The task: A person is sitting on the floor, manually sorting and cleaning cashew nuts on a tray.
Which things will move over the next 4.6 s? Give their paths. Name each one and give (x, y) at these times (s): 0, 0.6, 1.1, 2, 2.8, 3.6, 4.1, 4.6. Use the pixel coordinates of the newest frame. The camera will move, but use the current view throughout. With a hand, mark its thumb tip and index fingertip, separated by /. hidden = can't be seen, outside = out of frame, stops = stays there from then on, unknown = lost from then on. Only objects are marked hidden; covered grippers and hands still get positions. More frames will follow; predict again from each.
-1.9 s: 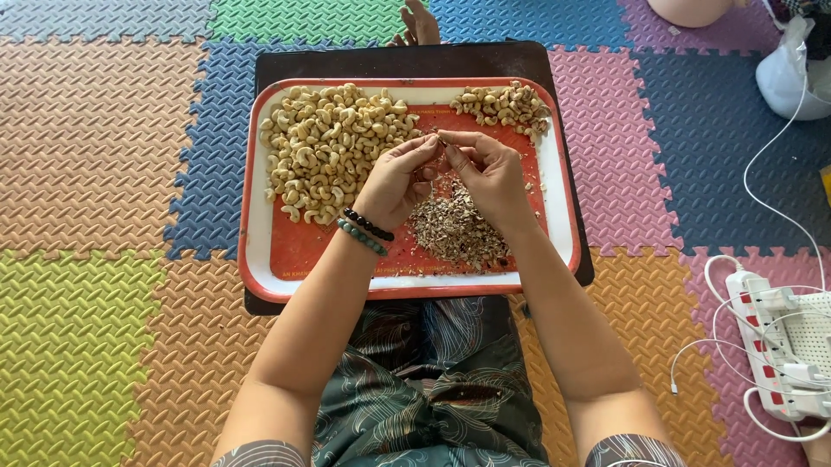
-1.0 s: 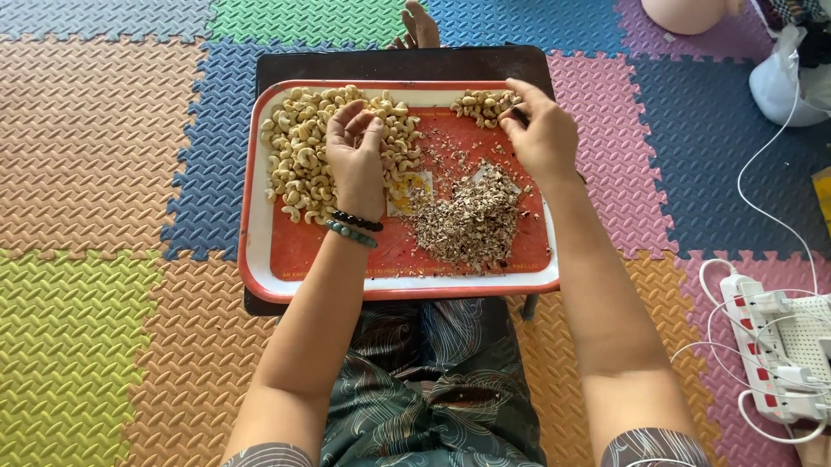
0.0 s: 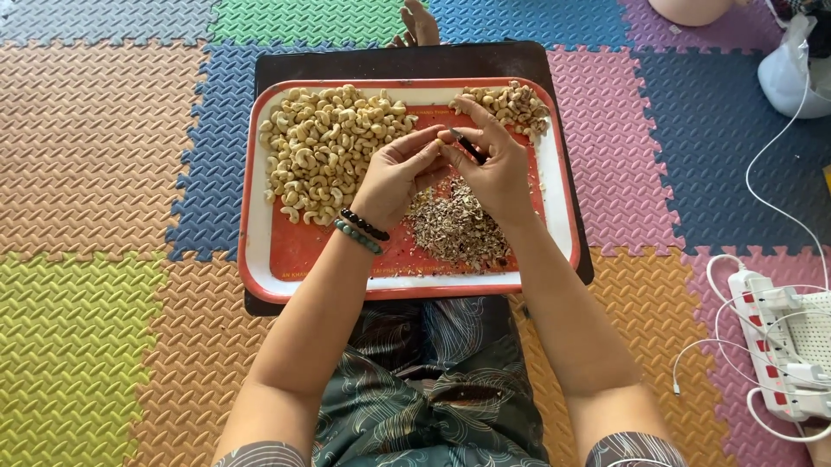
right hand: (438, 150)/(459, 97) (439, 149)/(434, 122) (439, 147)/(433, 128) (442, 149)/(438, 135) (438, 146)/(434, 137) (440, 150)/(434, 131) (438, 150)/(437, 141) (441, 150)/(435, 139)

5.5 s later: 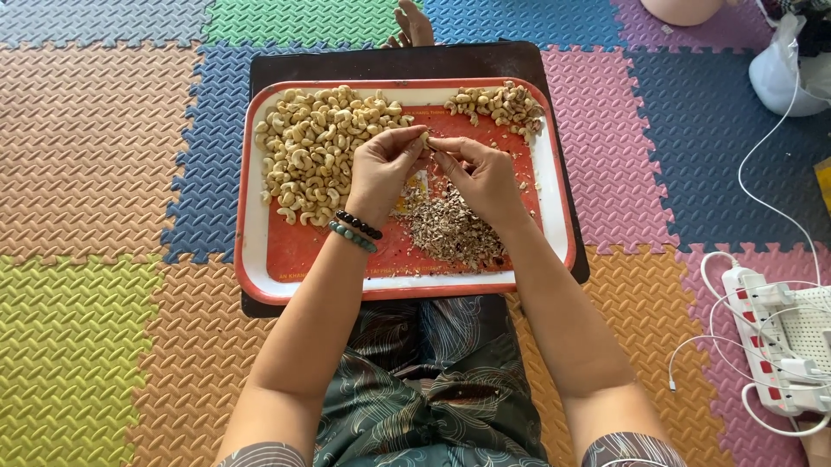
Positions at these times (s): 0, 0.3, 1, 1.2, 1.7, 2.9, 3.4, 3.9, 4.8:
small black-handled knife: (458, 161) (459, 161) (463, 164) (462, 162) (524, 193) (528, 193) (468, 163) (461, 165) (461, 166)

